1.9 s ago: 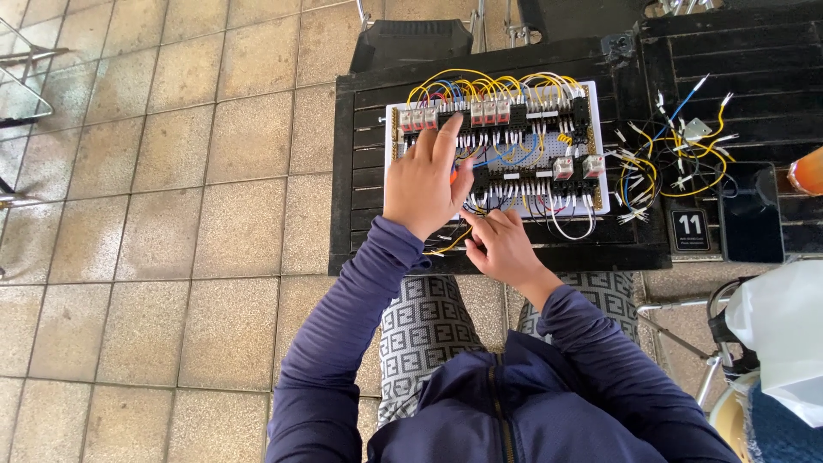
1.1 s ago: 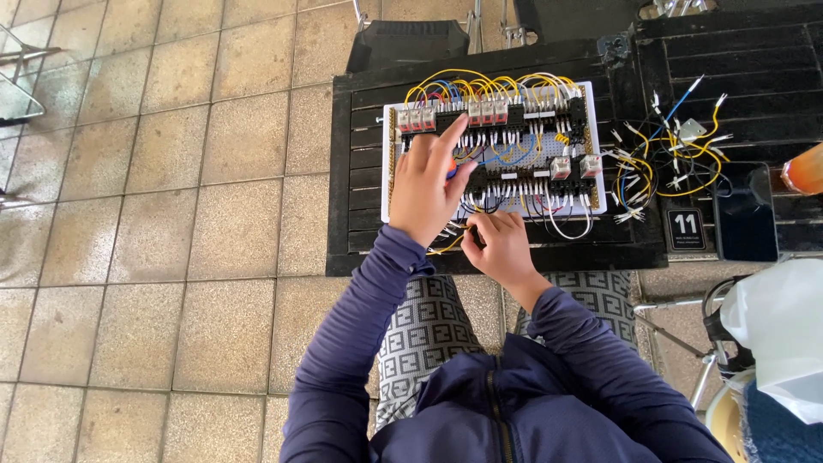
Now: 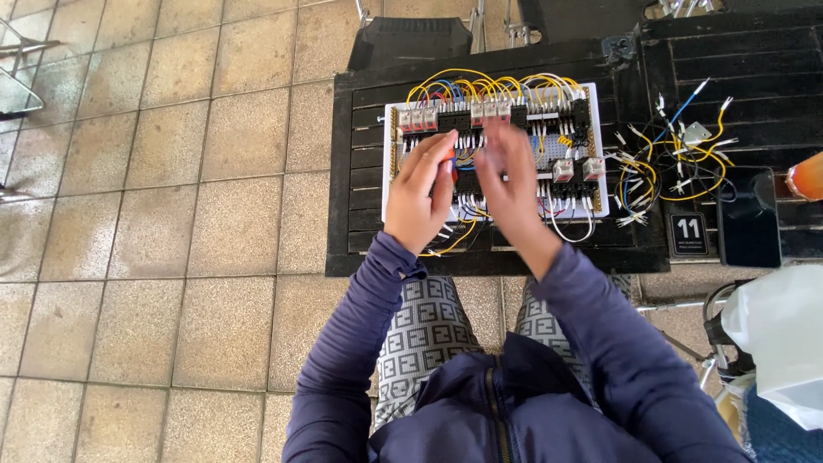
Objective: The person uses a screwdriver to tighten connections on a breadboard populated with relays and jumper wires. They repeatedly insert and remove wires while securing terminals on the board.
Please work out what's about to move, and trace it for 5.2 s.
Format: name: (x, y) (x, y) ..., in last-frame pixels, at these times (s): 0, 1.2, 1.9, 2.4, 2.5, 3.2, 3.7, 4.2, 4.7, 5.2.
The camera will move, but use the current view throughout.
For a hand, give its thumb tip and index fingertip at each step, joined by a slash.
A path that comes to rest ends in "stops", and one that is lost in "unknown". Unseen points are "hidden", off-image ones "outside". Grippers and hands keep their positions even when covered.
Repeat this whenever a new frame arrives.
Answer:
orange and blue screwdriver: (453, 168) (449, 162) (439, 164) (451, 138) (460, 137) (463, 154) (462, 146) (455, 159) stops
left hand: (448, 163)/(458, 133) (454, 210)/(454, 203) (466, 206)/(455, 207) (466, 206)/(455, 208) (466, 206)/(455, 208) (465, 207)/(455, 207) (465, 207)/(457, 207) (465, 209)/(461, 207) (465, 209)/(461, 208) (480, 231)/(472, 234)
right hand: (487, 153)/(479, 133) (429, 180)/(445, 154) (428, 177)/(432, 143) (440, 156)/(443, 109) (449, 151)/(455, 106) (449, 166)/(472, 129) (457, 161)/(453, 118) (451, 169)/(443, 150) (452, 173)/(440, 147) (456, 172)/(439, 135)

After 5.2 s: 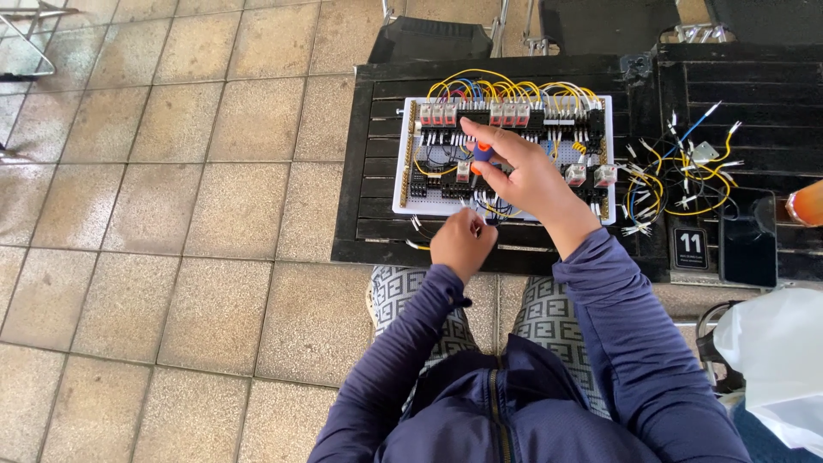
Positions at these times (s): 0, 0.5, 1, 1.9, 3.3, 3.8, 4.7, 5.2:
left hand: (490, 228)/(481, 230) (476, 208)/(458, 197) (470, 221)/(465, 218) (472, 217)/(465, 216) (474, 218)/(465, 216) (473, 218)/(465, 215) (472, 217)/(464, 218) (462, 222)/(454, 222)
right hand: (477, 163)/(465, 124) (452, 164)/(488, 150) (469, 154)/(453, 127) (472, 147)/(467, 118) (460, 154)/(482, 128) (480, 166)/(499, 130) (466, 176)/(461, 153) (474, 169)/(477, 145)

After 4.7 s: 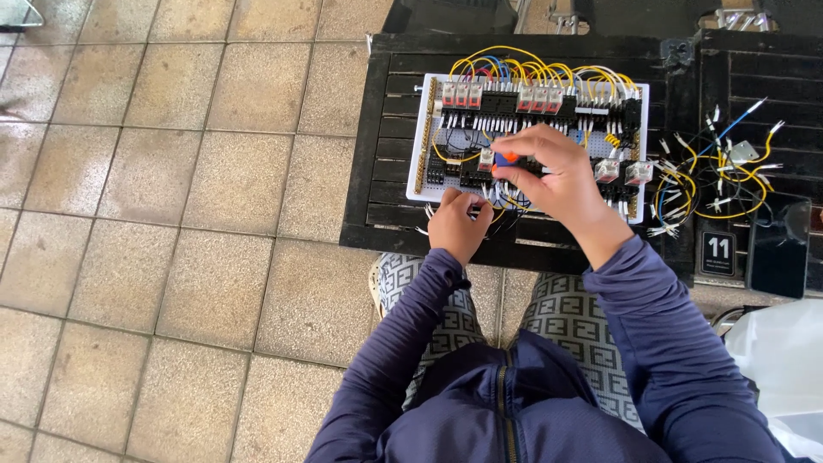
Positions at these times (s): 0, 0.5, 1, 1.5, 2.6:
orange and blue screwdriver: (503, 161) (516, 157) (508, 153) stops
black jumper wire with white ends: (476, 210) (469, 215) (437, 203) (427, 225) (455, 278)
left hand: (490, 210)/(482, 210) (479, 214)/(470, 213) (445, 194)/(444, 193) (436, 209)/(434, 213) (471, 281)/(467, 283)
right hand: (495, 170)/(492, 144) (504, 162)/(510, 136) (479, 140)/(483, 129) (496, 144)/(502, 120) (483, 159)/(512, 150)

